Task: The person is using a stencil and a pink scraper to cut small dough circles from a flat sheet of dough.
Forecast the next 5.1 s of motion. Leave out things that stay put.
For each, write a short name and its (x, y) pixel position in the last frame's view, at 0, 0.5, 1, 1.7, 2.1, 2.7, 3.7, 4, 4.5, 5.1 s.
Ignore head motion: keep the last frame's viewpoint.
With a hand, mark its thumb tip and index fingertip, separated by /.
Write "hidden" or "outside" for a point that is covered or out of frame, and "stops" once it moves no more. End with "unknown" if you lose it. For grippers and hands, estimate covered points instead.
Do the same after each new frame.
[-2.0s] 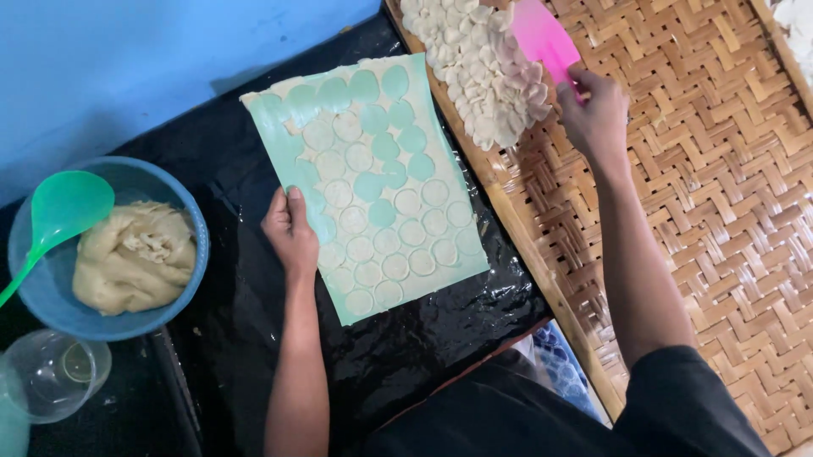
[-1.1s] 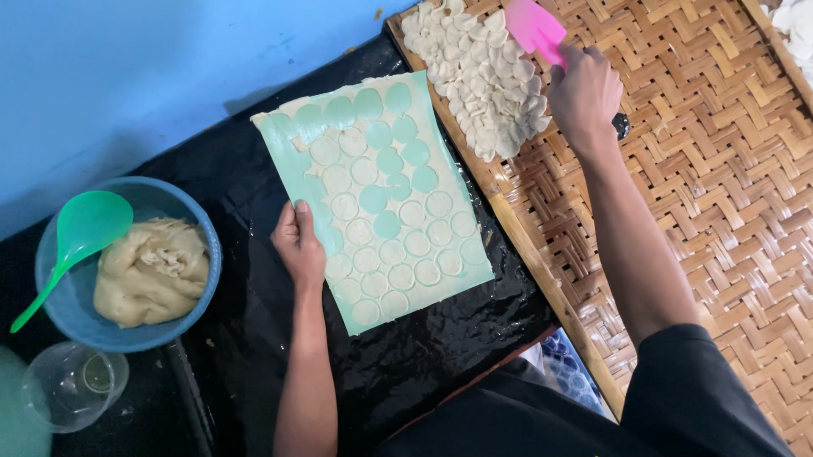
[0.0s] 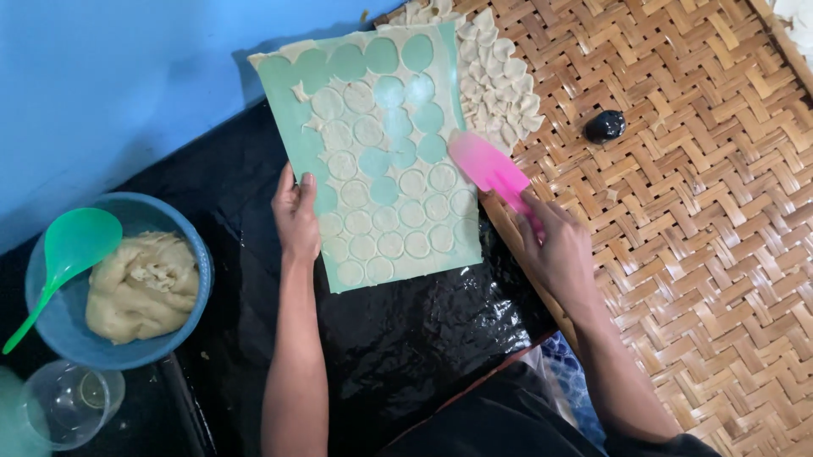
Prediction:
green stencil sheet with dough: (373, 155) (372, 152) (372, 151) (372, 150) (375, 155) (376, 155) (351, 135) (343, 130) stops
pink plastic scraper: (493, 171) (493, 185) (483, 184) (529, 67) (509, 11) (509, 14) (516, 179) (486, 186) (497, 176) (491, 176)
small dough circle: (413, 183) (410, 181) (409, 179) (409, 177) (410, 178) (411, 178) (395, 164) (388, 156) stops
left hand: (310, 176)/(305, 151) (306, 175)/(305, 154) (307, 173)/(303, 152) (307, 172)/(304, 152) (310, 171)/(307, 151) (312, 173)/(309, 154) (291, 172)/(287, 153) (286, 170)/(278, 151) stops
right hand: (519, 216)/(522, 194) (524, 228)/(524, 204) (516, 225)/(516, 207) (547, 118)/(551, 101) (528, 45)/(532, 34) (538, 51)/(531, 24) (538, 228)/(543, 208) (514, 231)/(517, 210) (519, 222)/(523, 200) (518, 215)/(519, 197)

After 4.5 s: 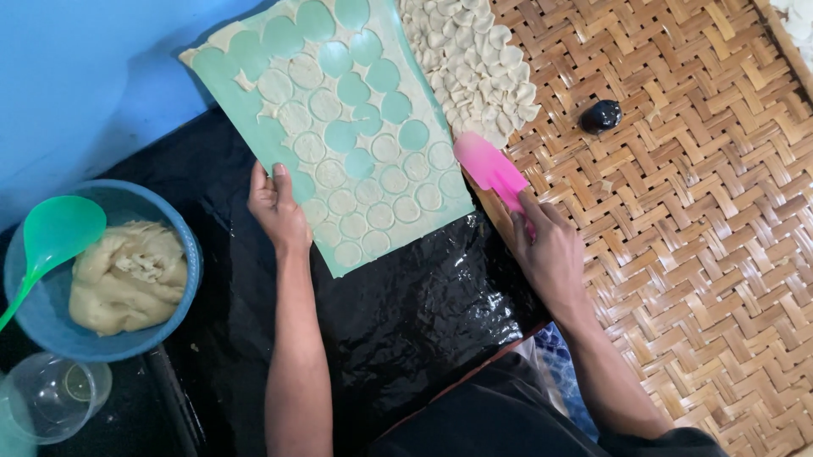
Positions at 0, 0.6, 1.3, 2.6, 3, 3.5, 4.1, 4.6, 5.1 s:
pink plastic scraper: (493, 170) (487, 170) (517, 72) outside (442, 158) (441, 161) (440, 165) (437, 154) (436, 155)
right hand: (515, 215)/(519, 194) (514, 209)/(515, 192) (543, 125)/(539, 114) (528, 55)/(525, 21) (476, 198)/(476, 175) (473, 199)/(472, 176) (471, 207)/(471, 183) (468, 196)/(467, 173) (474, 193)/(468, 171)

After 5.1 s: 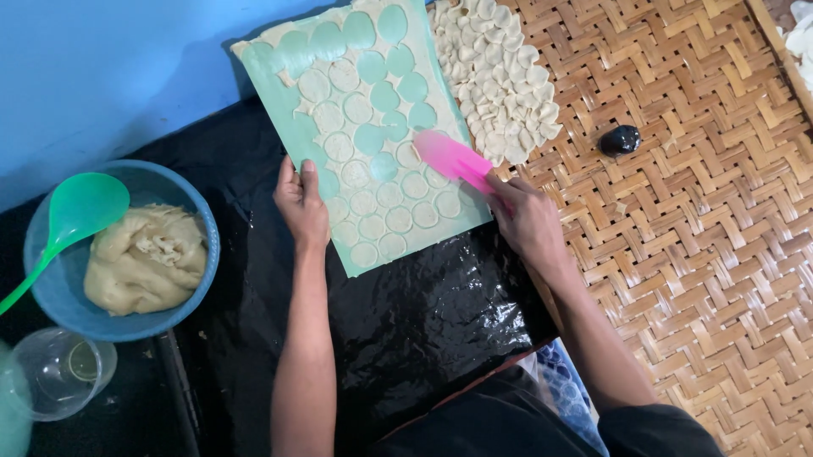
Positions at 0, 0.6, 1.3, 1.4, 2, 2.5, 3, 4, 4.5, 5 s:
pink plastic scraper: (456, 160) (451, 162) (529, 4) outside outside (473, 141) (490, 176) (490, 187) (486, 178) (492, 179)
right hand: (491, 200)/(487, 178) (498, 199)/(486, 190) (546, 45)/(546, 36) (543, 37)/(544, 31) (555, 39)/(560, 15) (507, 185)/(509, 161) (517, 220)/(521, 197) (520, 229)/(521, 209) (516, 219)/(516, 200) (522, 223)/(521, 201)

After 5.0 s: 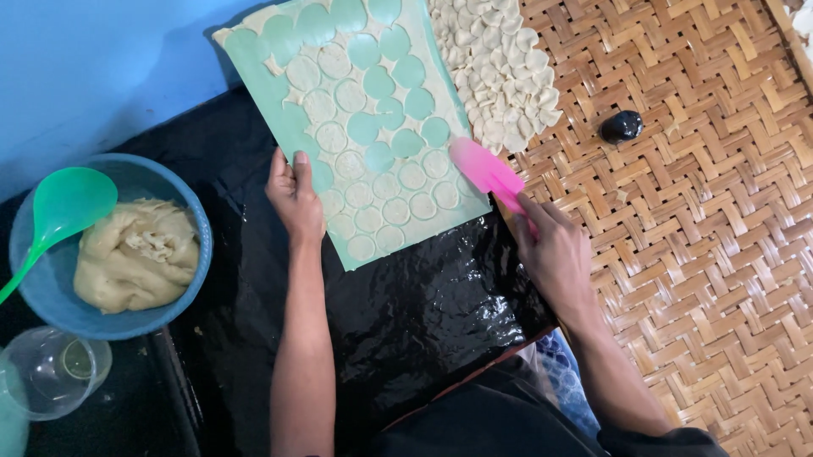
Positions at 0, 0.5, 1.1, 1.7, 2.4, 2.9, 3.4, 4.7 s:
pink plastic scraper: (489, 173) (480, 174) (537, 60) (539, 3) (543, 26) (469, 172) (463, 168) (468, 187)
right hand: (519, 217)/(519, 195) (515, 207)/(516, 189) (556, 112)/(555, 99) (551, 38)/(556, 31) (562, 82)/(567, 59) (511, 211)/(507, 187) (505, 202)/(500, 181) (504, 223)/(503, 202)

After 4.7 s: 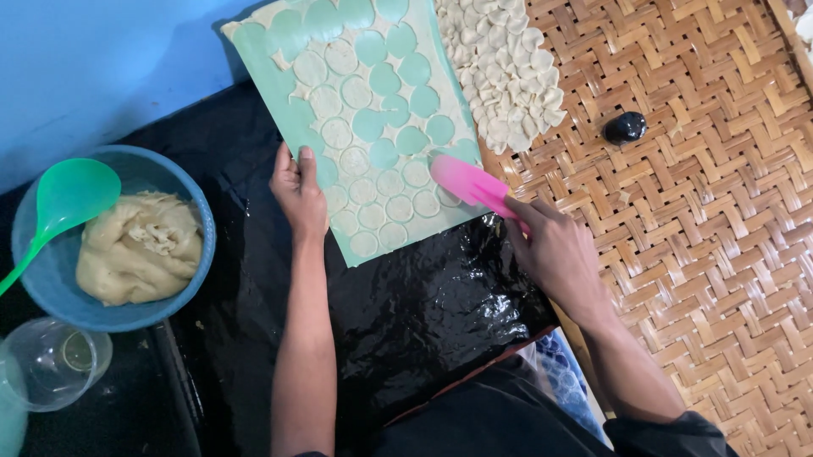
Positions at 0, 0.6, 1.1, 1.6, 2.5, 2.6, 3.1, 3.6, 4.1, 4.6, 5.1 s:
pink plastic scraper: (473, 185) (484, 173) (468, 177) (460, 178) outside outside outside (498, 186) (500, 193) stops
right hand: (509, 221)/(507, 201) (513, 212)/(514, 192) (505, 212)/(503, 192) (505, 213)/(498, 201) (556, 25)/(556, 16) (556, 27)/(560, 18) (575, 43)/(583, 13) (530, 227)/(533, 205) (533, 234)/(534, 214) stops

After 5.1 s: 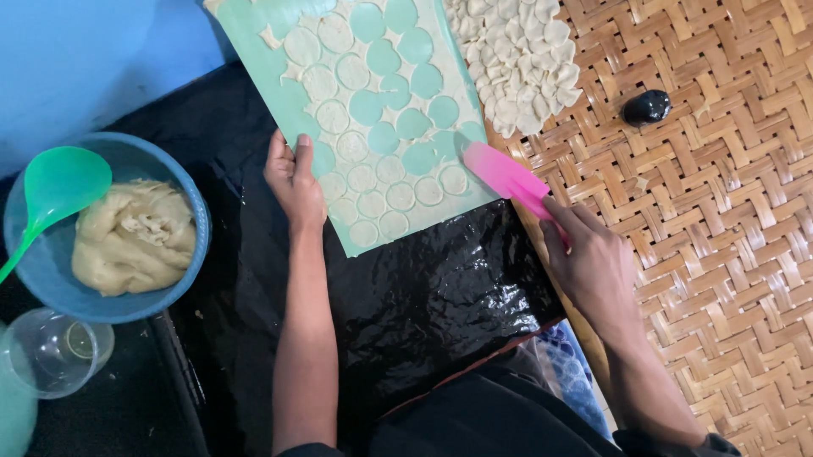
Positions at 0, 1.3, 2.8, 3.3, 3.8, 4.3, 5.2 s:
pink plastic scraper: (508, 178) (498, 188) outside (553, 47) (545, 125) (521, 169) (480, 159)
left hand: (306, 138)/(299, 117) (306, 139)/(299, 118) (312, 136)/(308, 117) (305, 139)/(305, 118) (325, 155)/(327, 127) (334, 166)/(339, 149) (335, 165)/(338, 144)
right hand: (542, 223)/(543, 203) (539, 222)/(538, 203) (583, 29)/(589, 13) (572, 110)/(580, 81) (566, 188)/(571, 161) (549, 224)/(553, 196) (522, 203)/(516, 178)

